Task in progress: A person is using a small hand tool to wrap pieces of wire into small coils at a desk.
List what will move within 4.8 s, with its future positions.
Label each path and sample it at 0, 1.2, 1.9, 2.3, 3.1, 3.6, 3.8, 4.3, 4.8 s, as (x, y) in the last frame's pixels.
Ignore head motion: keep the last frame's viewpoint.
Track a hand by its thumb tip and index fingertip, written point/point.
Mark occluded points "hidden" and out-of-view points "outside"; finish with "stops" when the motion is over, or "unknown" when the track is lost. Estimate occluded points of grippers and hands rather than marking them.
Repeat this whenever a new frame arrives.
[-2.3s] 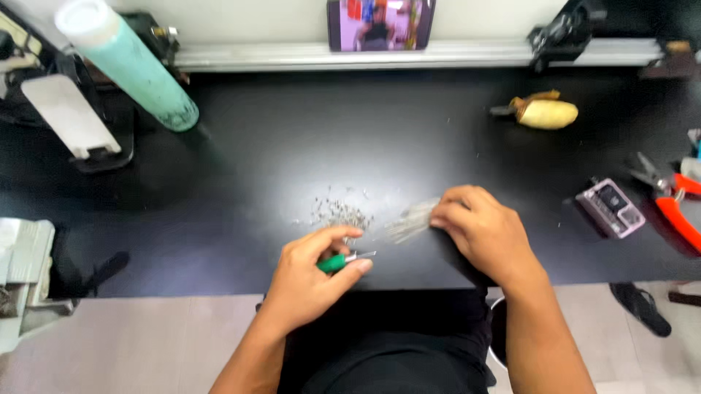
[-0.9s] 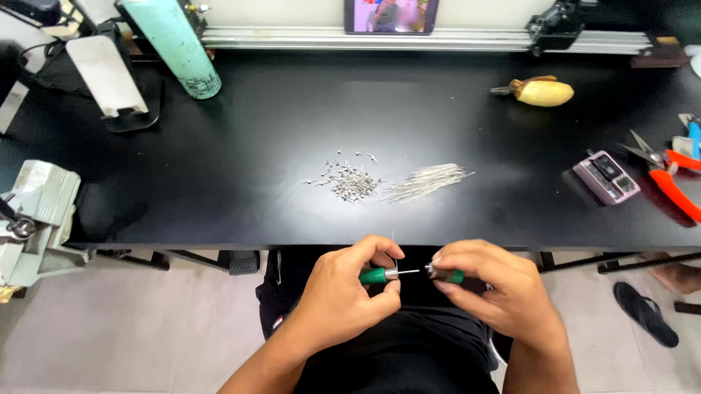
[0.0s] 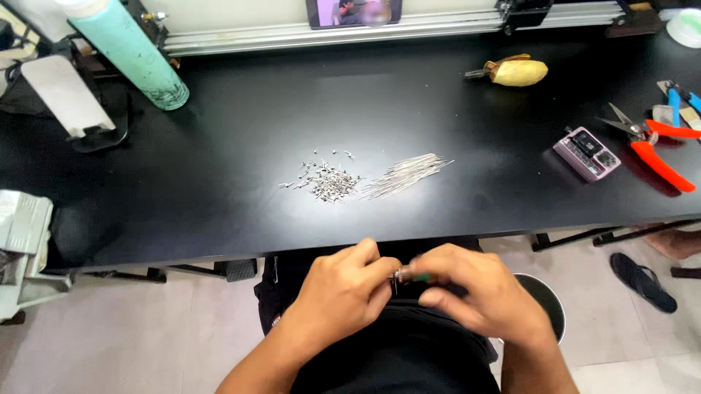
green-handled tool with thin metal rod: (386, 279) (369, 267) (327, 234) (377, 275) (371, 265) (380, 271) (383, 272) (378, 274) (377, 274)
green-handled winder with brownish metal head: (416, 276) (409, 261) hidden hidden (419, 257) (420, 269) (411, 265) stops
thin silver wire piece: (395, 285) (384, 265) hidden hidden hidden hidden hidden hidden hidden
thin silver wire piece: hidden hidden hidden (408, 258) (383, 242) (396, 256) (392, 278) (390, 279) (392, 274)
left hand: (384, 278)/(397, 269) (374, 273)/(386, 221) (357, 227)/(346, 207) (394, 279)/(403, 259) (384, 271)/(386, 252) (388, 278)/(384, 252) (380, 272)/(394, 262) (380, 276)/(388, 266) (382, 280)/(401, 264)
right hand: (424, 281)/(414, 258) (409, 261)/(401, 262) (424, 169)/(428, 169) (423, 231)/(421, 239) (422, 267)/(420, 255) (427, 253)/(443, 280) (422, 252)/(413, 266) (411, 284)/(404, 266) (409, 280)/(402, 270)

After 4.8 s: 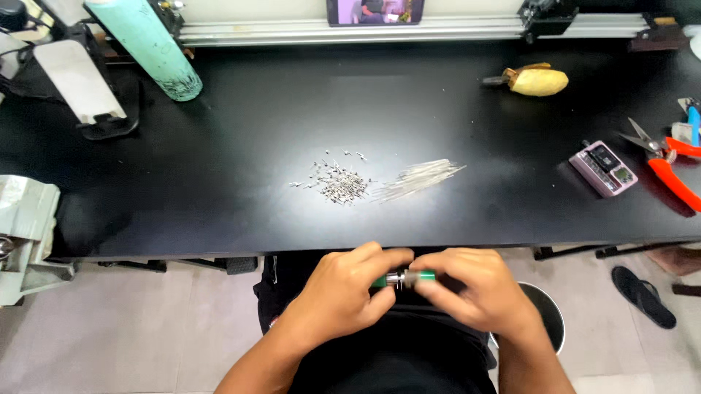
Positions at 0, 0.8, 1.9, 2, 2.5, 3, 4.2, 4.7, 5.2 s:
green-handled tool with thin metal rod: (384, 280) (309, 205) (384, 285) (381, 282) (375, 270) (386, 278) (383, 277) (361, 249) (318, 232)
green-handled winder with brownish metal head: (419, 278) (481, 186) (453, 243) (450, 249) (429, 263) (424, 276) (413, 274) (458, 225) hidden
thin silver wire piece: hidden hidden (414, 277) (407, 266) (389, 250) (402, 265) (399, 275) hidden hidden
left hand: (389, 286)/(410, 272) (338, 206)/(321, 175) (411, 294)/(419, 284) (403, 291)/(416, 279) (388, 278)/(391, 256) (394, 285)/(391, 256) (389, 281)/(408, 250) (381, 262)/(379, 202) (343, 218)/(333, 202)
right hand: (417, 289)/(411, 279) (457, 185)/(452, 163) (416, 271)/(424, 267) (424, 273)/(424, 257) (429, 276)/(427, 266) (429, 260)/(440, 291) (416, 278)/(412, 267) (448, 240)/(439, 216) (441, 175)/(438, 176)

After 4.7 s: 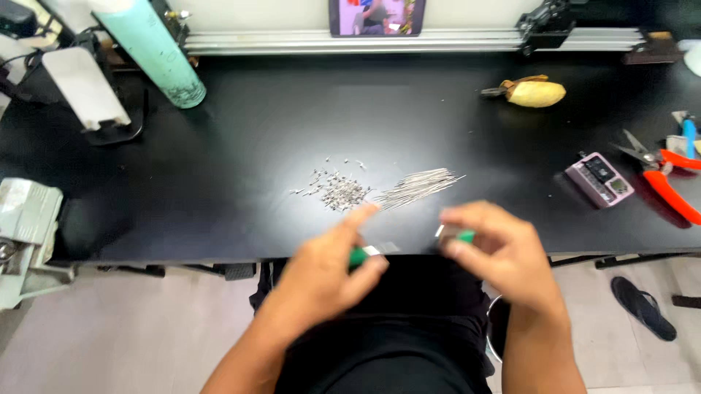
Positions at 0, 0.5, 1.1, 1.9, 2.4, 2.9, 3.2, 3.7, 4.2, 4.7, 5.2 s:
green-handled tool with thin metal rod: (359, 256) (317, 240) (368, 280) (374, 278) (377, 286) (384, 288) (385, 283) (380, 288) (372, 270) (313, 228) (388, 285)
green-handled winder with brownish metal head: (456, 234) hidden hidden (435, 265) (415, 284) (410, 284) (413, 279) (413, 287) (432, 261) hidden hidden
thin silver wire piece: hidden hidden hidden (387, 255) (398, 275) (396, 297) (396, 290) (396, 290) (389, 270) hidden hidden
left hand: (379, 270)/(378, 210) (343, 226)/(332, 210) (392, 276)/(397, 263) (387, 287)/(392, 265) (391, 296)/(402, 277) (383, 288)/(394, 279) (386, 287)/(400, 274) (383, 289)/(397, 280) (386, 289)/(393, 226) (346, 217)/(330, 198) (402, 289)/(413, 274)
right hand: (446, 249)/(437, 225) (440, 184)/(436, 185) (448, 192)/(443, 198) (431, 273)/(421, 251) (426, 298)/(419, 303) (417, 309)/(410, 285) (425, 273)/(416, 269) (414, 305)/(405, 284) (428, 271)/(419, 254) (442, 193)/(445, 187) (438, 247)/(434, 259)

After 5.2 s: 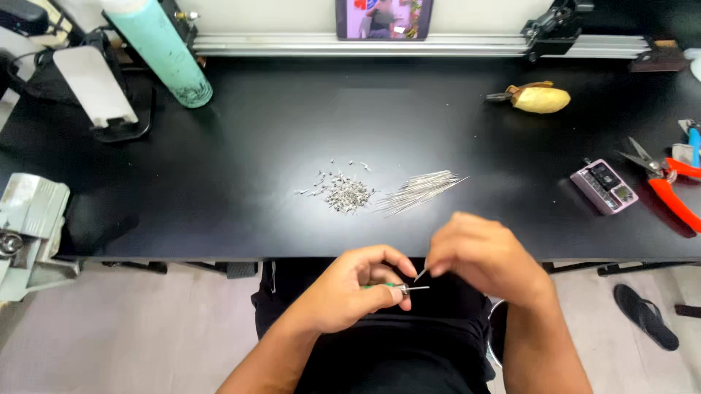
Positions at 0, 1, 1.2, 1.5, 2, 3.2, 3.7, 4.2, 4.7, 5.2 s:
green-handled tool with thin metal rod: (388, 287) (378, 280) (380, 288) (389, 290) (387, 285) (334, 228) (343, 260) (386, 291) (375, 276) (378, 287)
green-handled winder with brownish metal head: hidden (425, 275) (417, 287) (424, 288) (415, 281) (483, 204) (469, 224) (454, 245) (439, 268) (415, 286)
thin silver wire piece: (419, 276) (395, 261) (403, 277) (407, 289) (397, 291) hidden hidden hidden hidden hidden
thin silver wire piece: hidden hidden hidden hidden hidden hidden hidden (414, 285) (389, 253) (399, 274)
left hand: (401, 291)/(412, 276) (394, 287)/(397, 268) (396, 298)/(406, 281) (397, 296)/(404, 265) (387, 291)/(403, 274) (354, 239)/(352, 197) (368, 251)/(367, 231) (407, 297)/(416, 282) (389, 289)/(396, 261) (395, 295)/(406, 273)
right hand: (439, 250)/(434, 262) (431, 283)/(425, 279) (433, 302)/(426, 307) (435, 264)/(442, 306) (430, 268)/(424, 284) (464, 216)/(455, 187) (446, 184)/(444, 184) (420, 264)/(423, 275) (436, 277)/(423, 252) (433, 298)/(428, 303)

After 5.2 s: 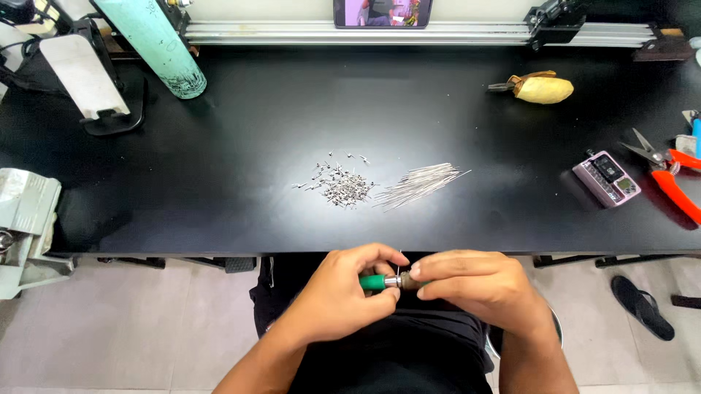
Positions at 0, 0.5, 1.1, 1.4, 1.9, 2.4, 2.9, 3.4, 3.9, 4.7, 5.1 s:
green-handled tool with thin metal rod: (378, 282) (386, 276) (384, 280) (381, 282) (374, 268) (310, 201) (307, 206) (336, 220) (337, 227) (396, 270) (384, 230)
green-handled winder with brownish metal head: (415, 281) (413, 270) (417, 278) (415, 281) (445, 253) hidden hidden hidden hidden hidden (445, 230)
thin silver wire piece: (399, 269) (395, 282) (403, 276) (398, 285) (393, 264) hidden hidden hidden hidden hidden hidden
thin silver wire piece: hidden hidden hidden hidden hidden hidden hidden hidden hidden (428, 257) (402, 220)
left hand: (394, 291)/(406, 268) (384, 281)/(395, 268) (392, 284)/(410, 248) (386, 282)/(399, 272) (390, 285)/(394, 225) (342, 195)/(321, 170) (337, 196)/(324, 174) (358, 219)/(363, 203) (367, 226)/(373, 215) (412, 282)/(429, 268) (399, 242)/(407, 216)
right hand: (433, 294)/(429, 298) (426, 266)/(417, 262) (418, 278)/(414, 272) (415, 298)/(408, 276) (441, 266)/(430, 254) (473, 177)/(472, 171) (458, 179)/(467, 187) (456, 179)/(464, 188) (456, 185)/(466, 193) (449, 233)/(452, 245) (440, 244)/(436, 220)

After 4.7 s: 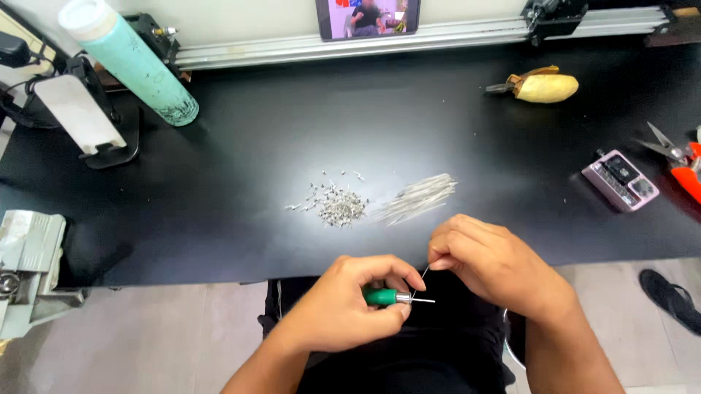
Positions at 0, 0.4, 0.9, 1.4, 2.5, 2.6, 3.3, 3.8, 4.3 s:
green-handled tool with thin metal rod: (387, 297) (373, 255) (383, 262) (379, 304) (385, 310) (383, 310) (376, 299) (301, 236) (377, 298)
green-handled winder with brownish metal head: hidden (437, 251) (428, 261) (416, 305) (417, 309) (420, 309) (432, 291) hidden hidden
thin silver wire piece: (422, 279) (392, 244) (402, 239) (409, 283) (399, 323) (402, 307) (394, 295) hidden hidden
left hand: (404, 309)/(421, 293) (388, 267)/(396, 239) (397, 270)/(410, 240) (396, 312)/(420, 281) (384, 312)/(406, 298) (388, 310)/(404, 270) (389, 313)/(392, 246) (333, 222)/(307, 201) (401, 300)/(408, 285)
right hand: (443, 253)/(445, 266) (432, 266)/(427, 241) (441, 270)/(432, 263) (433, 324)/(434, 323) (422, 317)/(410, 310) (429, 299)/(423, 312) (430, 299)/(424, 284) (432, 212)/(427, 199) (450, 206)/(444, 215)

